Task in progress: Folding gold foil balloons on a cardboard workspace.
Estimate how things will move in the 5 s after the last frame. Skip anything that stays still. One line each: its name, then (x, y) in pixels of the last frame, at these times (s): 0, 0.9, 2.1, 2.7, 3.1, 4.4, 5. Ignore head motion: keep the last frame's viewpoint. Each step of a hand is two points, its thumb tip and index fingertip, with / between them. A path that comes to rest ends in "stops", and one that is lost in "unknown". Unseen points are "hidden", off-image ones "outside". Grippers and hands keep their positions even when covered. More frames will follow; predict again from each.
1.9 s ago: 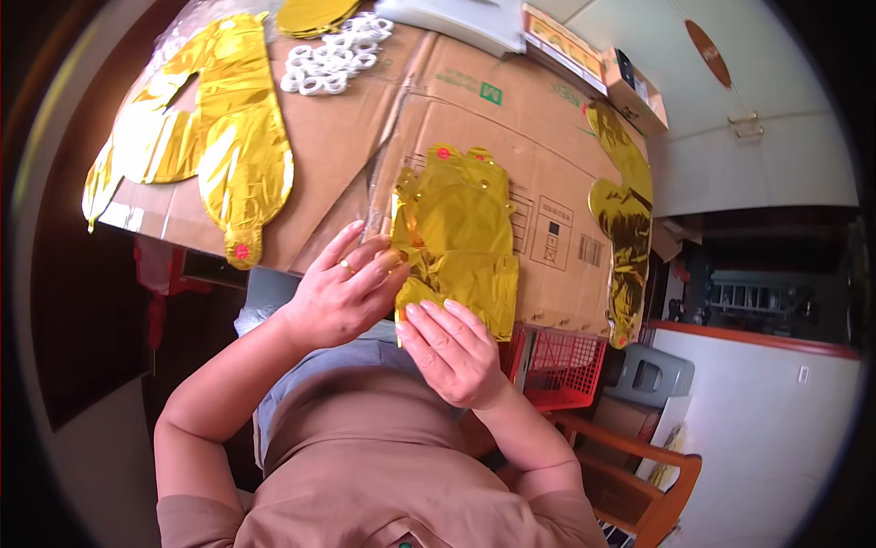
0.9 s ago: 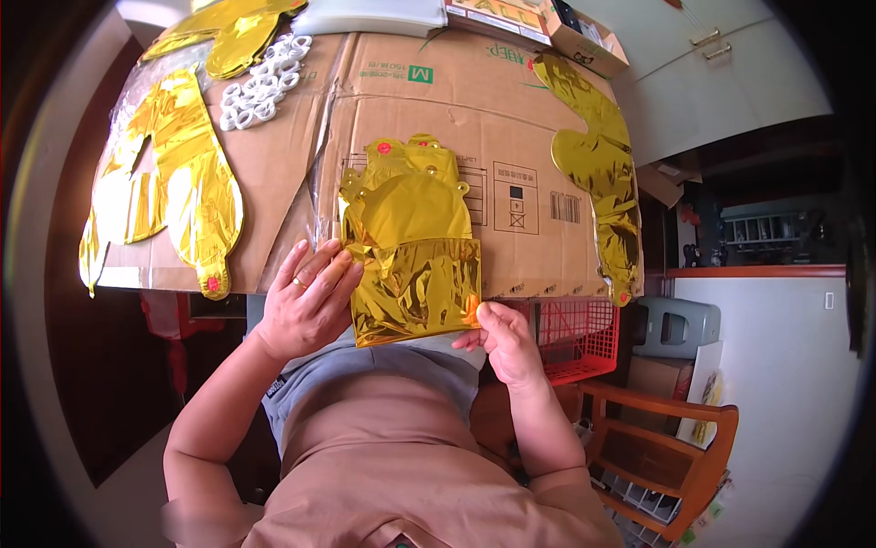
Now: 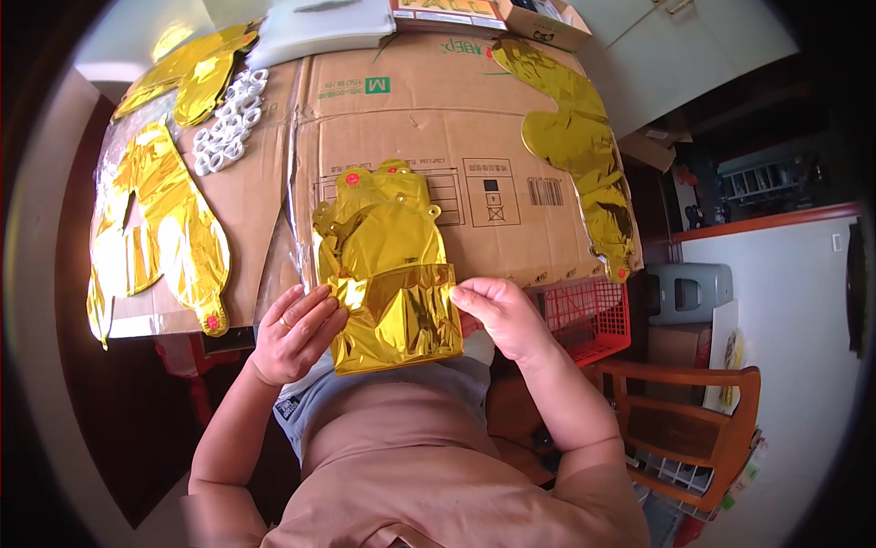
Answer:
folded bundle of gold foil balloons: (387, 269) (385, 278) (382, 279) (380, 296) (382, 298) (384, 257) (385, 255)
left hand: (330, 327)/(343, 312) (329, 328)/(337, 317) (327, 322)/(333, 317) (331, 340)/(335, 332) (330, 339)/(333, 317) (330, 300)/(307, 256) (326, 309)/(311, 263)
right hand: (452, 289)/(441, 303) (454, 273)/(442, 281) (443, 290)/(436, 275) (447, 306)/(443, 291) (444, 301)/(438, 288) (438, 292)/(446, 283) (445, 285)/(462, 281)

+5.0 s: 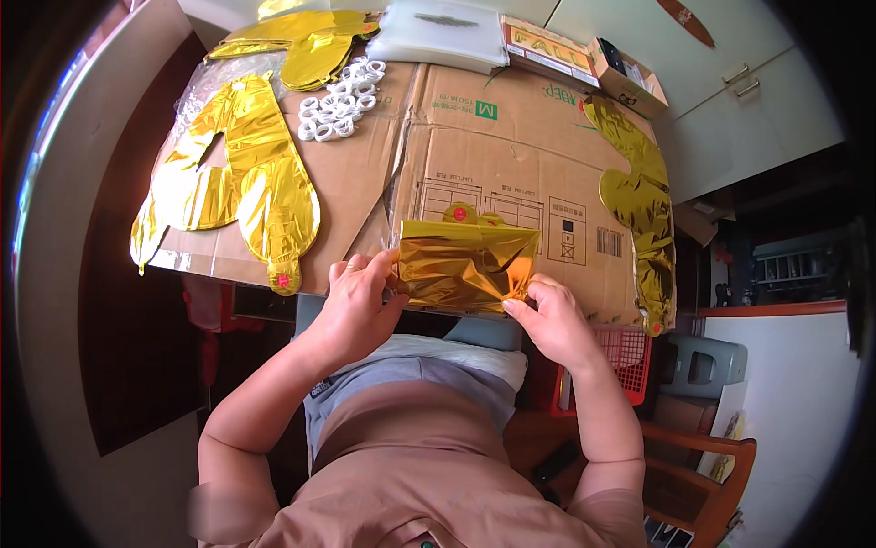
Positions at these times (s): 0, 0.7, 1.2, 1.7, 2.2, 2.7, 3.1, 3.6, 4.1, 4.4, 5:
folded bundle of gold foil balloons: (465, 263) (478, 254) (477, 252) (466, 255) (472, 258) (478, 269) (480, 275) (490, 243) (451, 256) (453, 259) (451, 287)
left hand: (398, 298)/(397, 252) (438, 303)/(449, 241) (465, 302)/(466, 232) (396, 281)/(395, 233) (409, 287)/(409, 247) (411, 298)/(413, 245) (413, 296)/(416, 254) (432, 343)/(434, 315) (411, 324)/(428, 318) (420, 331)/(434, 326) (369, 293)/(429, 308)
right hand: (510, 303)/(524, 304) (504, 295)/(525, 305) (507, 288)/(525, 297) (511, 292)/(526, 303) (517, 278)/(549, 237) (532, 251)/(533, 220) (524, 267)/(540, 241) (537, 242)/(548, 236) (498, 324)/(513, 299) (512, 285)/(515, 280) (486, 375)/(469, 365)

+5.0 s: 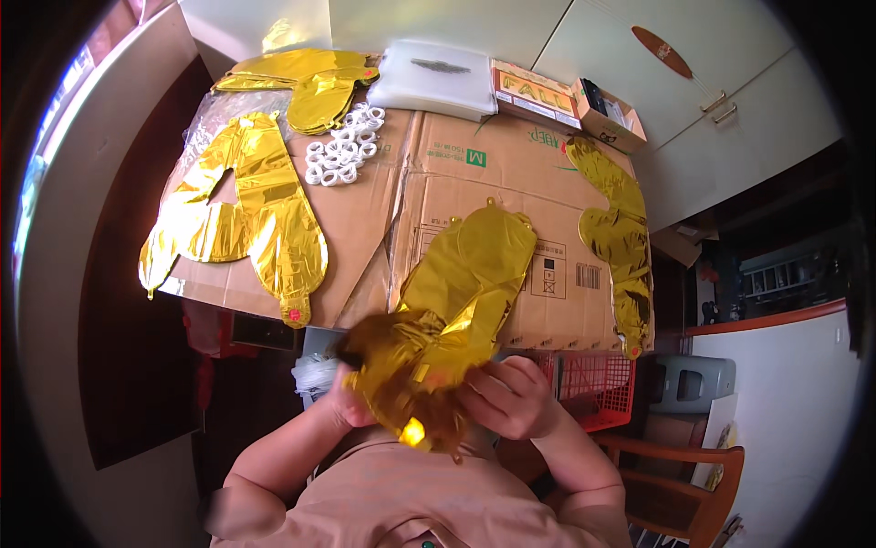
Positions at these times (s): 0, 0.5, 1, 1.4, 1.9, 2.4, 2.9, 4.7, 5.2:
folded bundle of gold foil balloons: (445, 322) (452, 328) (478, 264) (479, 253) stops
left hand: (371, 327)/(424, 340) (413, 380)/(425, 366) (478, 306)/(474, 287) (426, 283)/(425, 250) (457, 286)/(457, 242) (445, 268)/(446, 226) (449, 260)/(465, 222) (431, 266)/(437, 242) (440, 276)/(441, 242)
right hand: (477, 398)/(462, 389) (534, 311)/(534, 293) (523, 217)/(535, 206) (506, 227)/(521, 224) (505, 237)/(515, 232) (457, 315)/(459, 278) (469, 284)/(478, 260) (469, 304)/(462, 286) (485, 304)/(476, 287)

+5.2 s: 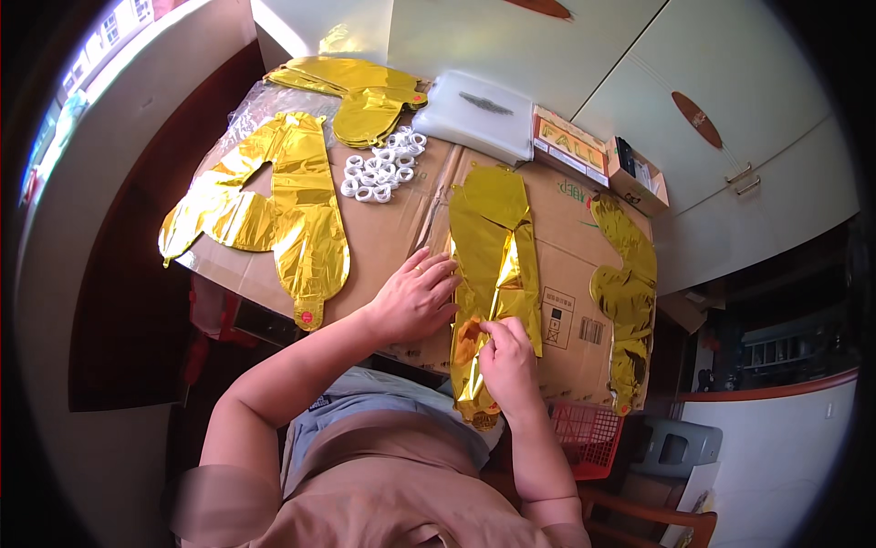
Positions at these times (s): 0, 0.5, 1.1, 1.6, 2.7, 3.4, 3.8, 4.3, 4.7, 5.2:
left hand: (452, 308)/(460, 276) (455, 298)/(458, 254) (461, 296)/(457, 251) (461, 297)/(460, 246) (464, 298)/(463, 246) (464, 284)/(466, 234) (459, 304)/(468, 280) (461, 271)/(464, 236) (460, 266)/(456, 227) (463, 299)/(463, 255)
right hand: (490, 343)/(484, 325) (494, 341)/(492, 319) (495, 339)/(491, 317) (495, 340)/(491, 317) (503, 344)/(498, 320) (461, 351)/(459, 320) (462, 351)/(458, 318) (462, 357)/(457, 324) (463, 359)/(456, 329) (455, 366)/(450, 338)

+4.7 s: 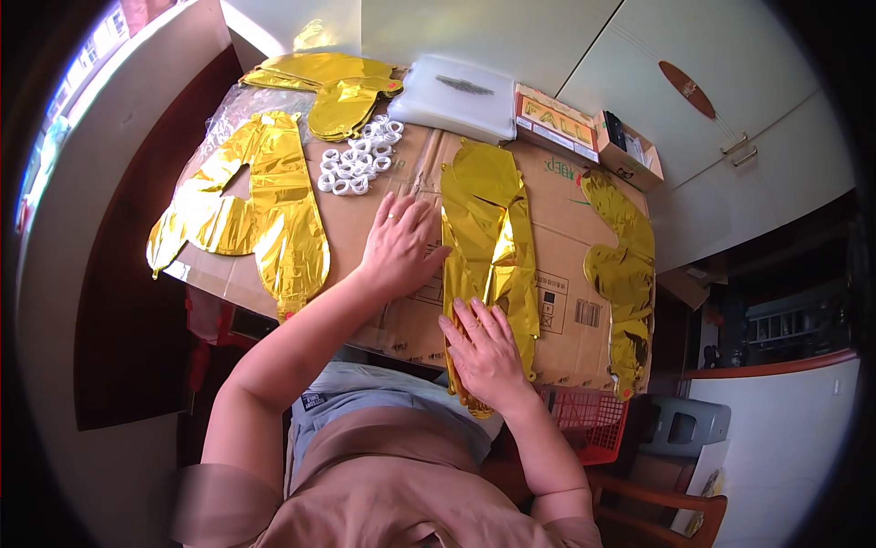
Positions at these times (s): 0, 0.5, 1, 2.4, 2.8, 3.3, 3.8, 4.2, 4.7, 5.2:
left hand: (445, 253)/(439, 213) (451, 288)/(448, 241) (449, 277)/(444, 230) (446, 272)/(446, 235) (448, 272)/(450, 235) (496, 273)/(506, 225) (494, 278)/(500, 231) unknown
right hand: (454, 350)/(444, 319) (446, 357)/(438, 329) (447, 384)/(437, 355) (482, 279)/(490, 245) (497, 263)/(505, 231) (500, 264)/(509, 230) (508, 237)/(510, 209) (512, 220)/(512, 194) (514, 290)/(515, 261) (513, 296)/(512, 263)

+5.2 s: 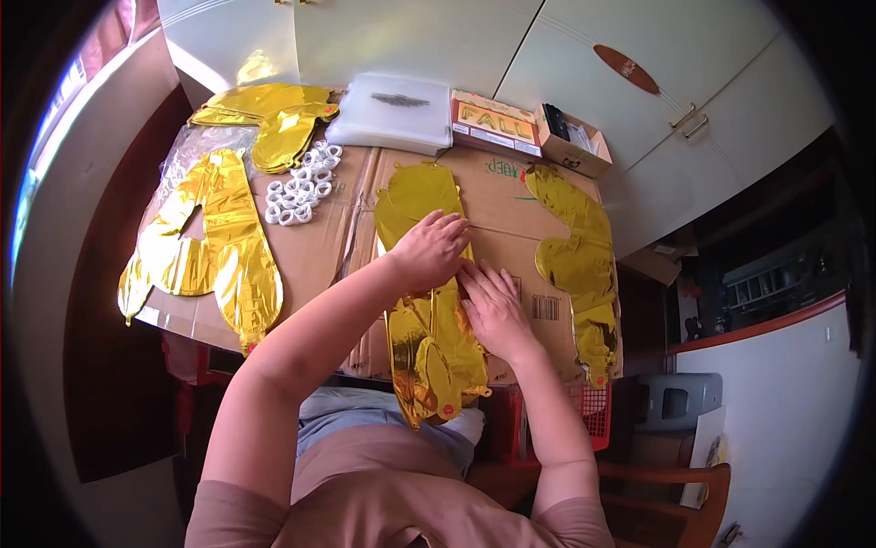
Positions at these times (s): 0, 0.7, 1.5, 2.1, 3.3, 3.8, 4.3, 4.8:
left hand: (458, 261)/(468, 233) (458, 259)/(466, 231) (460, 263)/(463, 239) (461, 251)/(464, 228) (459, 223)/(450, 184) (459, 225)/(452, 180) (459, 225)/(453, 178) (413, 256)/(427, 205)
right hand: (468, 302)/(463, 270) (485, 375)/(481, 350) (437, 335)/(464, 292) (433, 343)/(465, 295) unknown

